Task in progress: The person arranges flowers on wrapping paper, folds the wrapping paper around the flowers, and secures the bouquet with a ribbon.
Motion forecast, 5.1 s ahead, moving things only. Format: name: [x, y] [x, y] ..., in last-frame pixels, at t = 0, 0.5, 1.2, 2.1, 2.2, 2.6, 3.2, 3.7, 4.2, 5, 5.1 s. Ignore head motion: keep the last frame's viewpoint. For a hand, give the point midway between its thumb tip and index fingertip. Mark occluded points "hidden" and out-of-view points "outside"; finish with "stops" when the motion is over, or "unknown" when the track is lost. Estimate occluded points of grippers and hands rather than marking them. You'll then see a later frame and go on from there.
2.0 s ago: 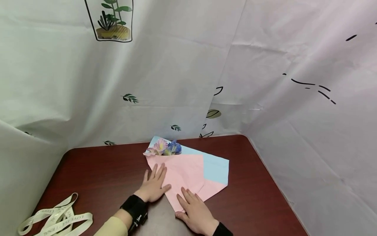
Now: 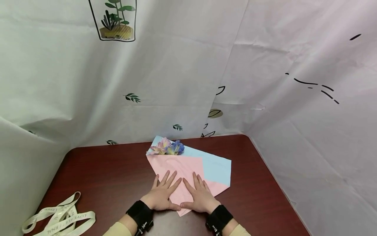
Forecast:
left hand: [182, 195] [181, 198] [181, 197] [153, 168] [153, 167] [151, 164] [174, 185] [187, 200] stops

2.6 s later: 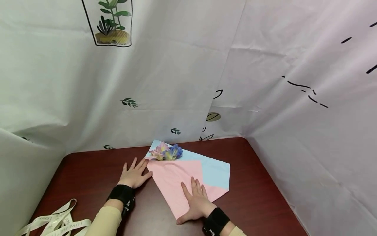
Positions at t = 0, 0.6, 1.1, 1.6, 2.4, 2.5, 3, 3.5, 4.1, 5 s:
left hand: [149, 168] [172, 190] [185, 205] [186, 207] [187, 205] [187, 205] [187, 206] [187, 206] [189, 200] [193, 188]
right hand: [179, 204] [180, 204] [183, 201] [188, 195] [203, 184] [203, 184] [203, 184] [230, 180] [229, 190] [201, 189]

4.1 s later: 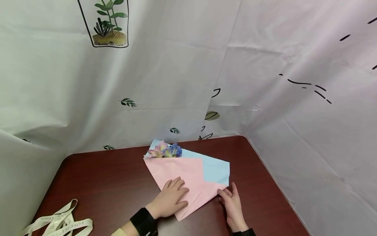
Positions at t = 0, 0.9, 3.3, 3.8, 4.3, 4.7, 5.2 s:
flower bouquet in pink and blue wrapping paper: [181, 178] [179, 178] [173, 177] [174, 177] [173, 177] [172, 178] [168, 180]
left hand: [189, 198] [192, 187] unknown
right hand: [229, 188] [201, 187] [182, 198] [185, 198] stops

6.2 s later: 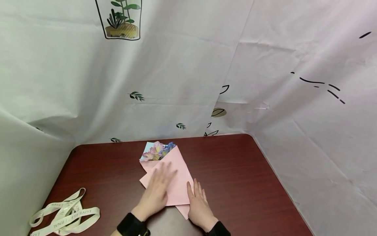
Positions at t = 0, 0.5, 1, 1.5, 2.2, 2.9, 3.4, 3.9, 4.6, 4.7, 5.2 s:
flower bouquet in pink and blue wrapping paper: [169, 178] [169, 177] [170, 177] [175, 174] stops
left hand: [170, 182] [188, 198] [187, 199] [183, 198] [192, 220] [192, 222] [188, 196] [184, 193] stops
right hand: [192, 198] [191, 199] [190, 196] [188, 203] [196, 200] [196, 186] [195, 187] [188, 176] [195, 165] [195, 163] [195, 159]

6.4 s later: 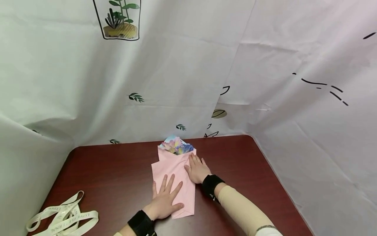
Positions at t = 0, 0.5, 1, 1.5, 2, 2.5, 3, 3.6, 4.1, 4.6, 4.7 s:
left hand: [184, 196] [184, 197] [184, 196] [182, 199] [182, 222] stops
right hand: [188, 162] [192, 155] [185, 198] [185, 205] [185, 205] [184, 227] [195, 225] [198, 187] [199, 167] [198, 153] [200, 154]

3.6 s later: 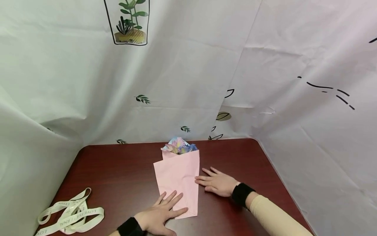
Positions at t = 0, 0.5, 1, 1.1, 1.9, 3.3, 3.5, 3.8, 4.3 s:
flower bouquet in pink and blue wrapping paper: [180, 178] [180, 178] [180, 178] [180, 178] [179, 178] [237, 175] [247, 173] [253, 172] [256, 174]
left hand: [184, 225] [185, 225] [184, 225] [184, 224] [184, 225] [176, 213] [174, 209] [170, 199] [168, 194]
right hand: [201, 189] [203, 168] [202, 155] [204, 156] [186, 196] [251, 197] [262, 194] [269, 193] [272, 194]

